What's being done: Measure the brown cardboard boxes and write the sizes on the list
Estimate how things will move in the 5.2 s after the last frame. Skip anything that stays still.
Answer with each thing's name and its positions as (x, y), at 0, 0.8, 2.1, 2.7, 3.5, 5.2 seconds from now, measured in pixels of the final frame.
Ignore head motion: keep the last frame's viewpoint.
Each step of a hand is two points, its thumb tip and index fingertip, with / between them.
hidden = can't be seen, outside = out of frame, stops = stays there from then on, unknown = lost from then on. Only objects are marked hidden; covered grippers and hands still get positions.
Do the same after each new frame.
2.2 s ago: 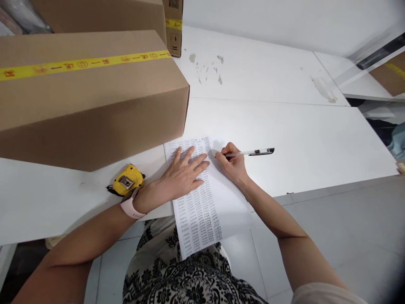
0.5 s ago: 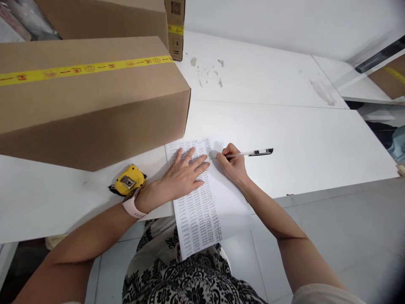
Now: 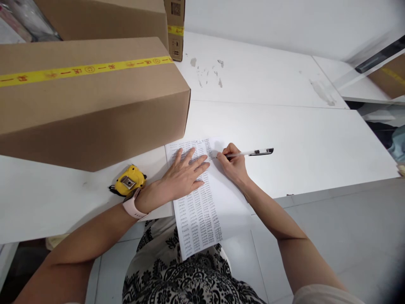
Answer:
black and clear pen: (244, 154) (245, 154) (225, 169) (221, 181) stops
yellow tape measure: (130, 181) (130, 181) (131, 184) (154, 266) (152, 296) hidden
right hand: (218, 154)/(226, 158) (218, 154)/(227, 158) (219, 172)/(207, 165) (159, 284)/(154, 246) outside/(200, 291) (157, 63)/(197, 102)

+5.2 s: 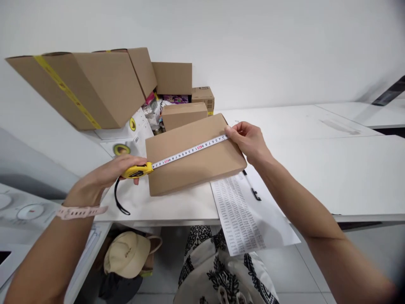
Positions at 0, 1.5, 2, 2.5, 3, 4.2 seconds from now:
yellow tape measure: (137, 171) (145, 168) (144, 170) (145, 171) (161, 251) (228, 221)
left hand: (148, 162)/(145, 175) (158, 164)/(155, 174) (159, 164)/(153, 175) (158, 168)/(151, 173) unknown
right hand: (223, 128)/(232, 137) (225, 149)/(232, 153) (225, 149)/(232, 153) (225, 148)/(236, 156) (227, 113)/(235, 119) (206, 143)/(207, 145)

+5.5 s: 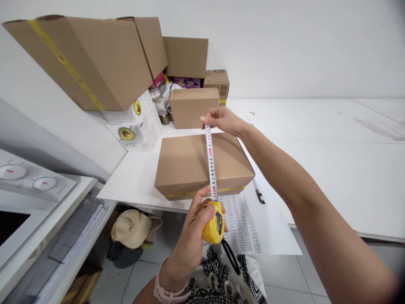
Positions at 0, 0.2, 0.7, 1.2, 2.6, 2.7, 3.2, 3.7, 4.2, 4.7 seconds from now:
yellow tape measure: (213, 223) (204, 228) (146, 218) (135, 201) (187, 235) (196, 228) (200, 211) (199, 215) (202, 210) (202, 209)
left hand: (212, 203)/(214, 189) (207, 219)/(210, 209) (141, 208)/(137, 203) (126, 190)/(134, 183) (190, 212)/(194, 212) (200, 205)/(204, 209) (202, 185)/(211, 198) (206, 188)/(214, 195) (207, 190)/(211, 186) (207, 189)/(211, 185)
right hand: (196, 119)/(209, 122) (220, 116)/(233, 118) (263, 165)/(256, 166) (258, 176)/(261, 172) (247, 139)/(240, 127) (241, 128)/(230, 113) (216, 136)/(203, 132) stops

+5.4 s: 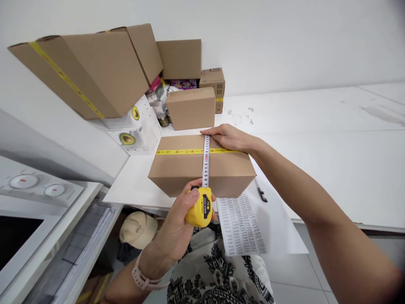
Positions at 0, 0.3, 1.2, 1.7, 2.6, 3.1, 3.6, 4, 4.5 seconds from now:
black and clear pen: (260, 191) (260, 191) (260, 191) (260, 191) (260, 191) (260, 191) (262, 180) (263, 172) (267, 173)
yellow tape measure: (199, 208) (199, 208) (114, 199) (169, 232) (158, 216) (146, 174) stops
brown cardboard box with yellow tape: (202, 165) (202, 165) (202, 165) (202, 165) (202, 165) (202, 165) (202, 165) (204, 163) (187, 140)
printed paper list: (257, 216) (257, 216) (257, 216) (257, 216) (257, 216) (257, 216) (257, 216) (256, 214) (254, 206)
left hand: (198, 188)/(206, 185) (198, 187)/(206, 184) (123, 197)/(99, 198) (178, 235)/(161, 218) (167, 222)/(123, 197) (152, 177)/(142, 163) unknown
right hand: (211, 137)/(199, 135) (210, 137)/(198, 135) (207, 134)/(201, 129) (153, 213)/(123, 160) (193, 216)/(174, 206) (262, 174)/(270, 179) (261, 179)/(259, 175) (265, 178)/(259, 176) (267, 176)/(260, 174)

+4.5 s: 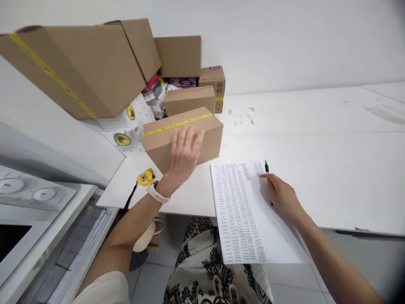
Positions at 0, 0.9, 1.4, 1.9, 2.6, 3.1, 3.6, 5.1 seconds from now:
black and clear pen: (268, 176) (273, 161) (278, 163) stops
brown cardboard box with yellow tape: (184, 141) (174, 137) stops
printed paper list: (254, 212) (247, 201) stops
left hand: (199, 151)/(205, 135) (245, 194)/(249, 168) (243, 190)/(249, 176) stops
right hand: (268, 179)/(261, 177) (270, 152)/(259, 154) (253, 164)/(258, 169) (254, 167)/(261, 172) stops

